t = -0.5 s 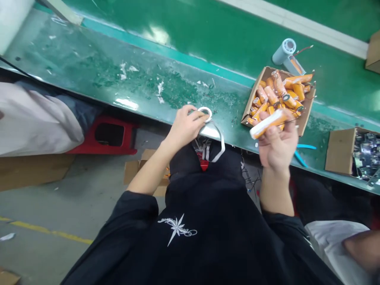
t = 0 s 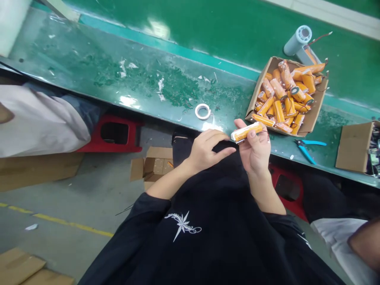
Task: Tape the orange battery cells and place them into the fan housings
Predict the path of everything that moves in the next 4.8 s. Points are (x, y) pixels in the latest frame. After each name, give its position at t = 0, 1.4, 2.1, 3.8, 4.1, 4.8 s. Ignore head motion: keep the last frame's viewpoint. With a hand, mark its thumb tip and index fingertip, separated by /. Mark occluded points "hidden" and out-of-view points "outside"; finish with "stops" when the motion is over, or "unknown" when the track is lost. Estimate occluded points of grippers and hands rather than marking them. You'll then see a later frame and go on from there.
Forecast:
orange battery cell: (248, 132) (241, 145) (233, 146) hidden (249, 127) (282, 37)
light blue fan housing: hidden hidden outside outside (268, 36) (271, 37)
left hand: (235, 149)/(230, 141) (235, 152)/(231, 147) (232, 154)/(229, 153) (192, 20)/(198, 11) (248, 50)/(251, 51) (266, 37)/(267, 38)
right hand: (250, 130)/(255, 126) (235, 148)/(253, 145) (229, 148)/(246, 145) unknown

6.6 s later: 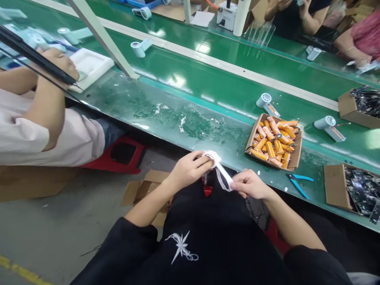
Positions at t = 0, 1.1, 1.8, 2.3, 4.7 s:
white tape roll: (211, 159) (228, 157) (235, 166) (228, 173) (221, 148)
orange battery cell: hidden hidden (249, 160) (234, 169) (284, 143)
light blue fan housing: (141, 48) (141, 48) (141, 48) (141, 48) (234, 94)
left hand: (209, 165)/(215, 164) (222, 160)/(228, 163) (229, 169)/(232, 170) (220, 175)/(216, 183) (224, 96)/(229, 96)
right hand: (227, 185)/(228, 192) (261, 161)/(258, 154) (248, 163)/(242, 157) (235, 173)/(234, 174) (277, 142)/(291, 142)

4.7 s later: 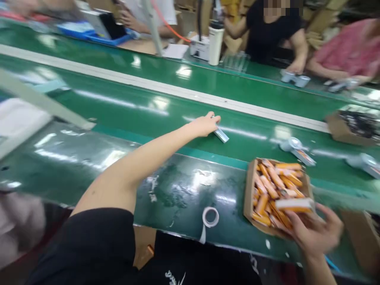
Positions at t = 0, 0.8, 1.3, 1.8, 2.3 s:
white tape roll: (210, 216) (210, 216) (210, 216) (210, 216) (208, 233)
orange battery cell: (294, 206) (235, 124) (236, 131) (237, 137) (237, 137)
light blue fan housing: (218, 131) (226, 133) (227, 133) (231, 133) (231, 133)
left hand: (207, 134)/(213, 132) (223, 128)/(226, 127) (227, 123)/(230, 123) (220, 203)/(231, 198) (208, 247)/(213, 245)
right hand: (285, 207)/(302, 205) (231, 133)/(230, 125) (227, 140)/(228, 135) (264, 176)/(257, 171) outside/(213, 262)

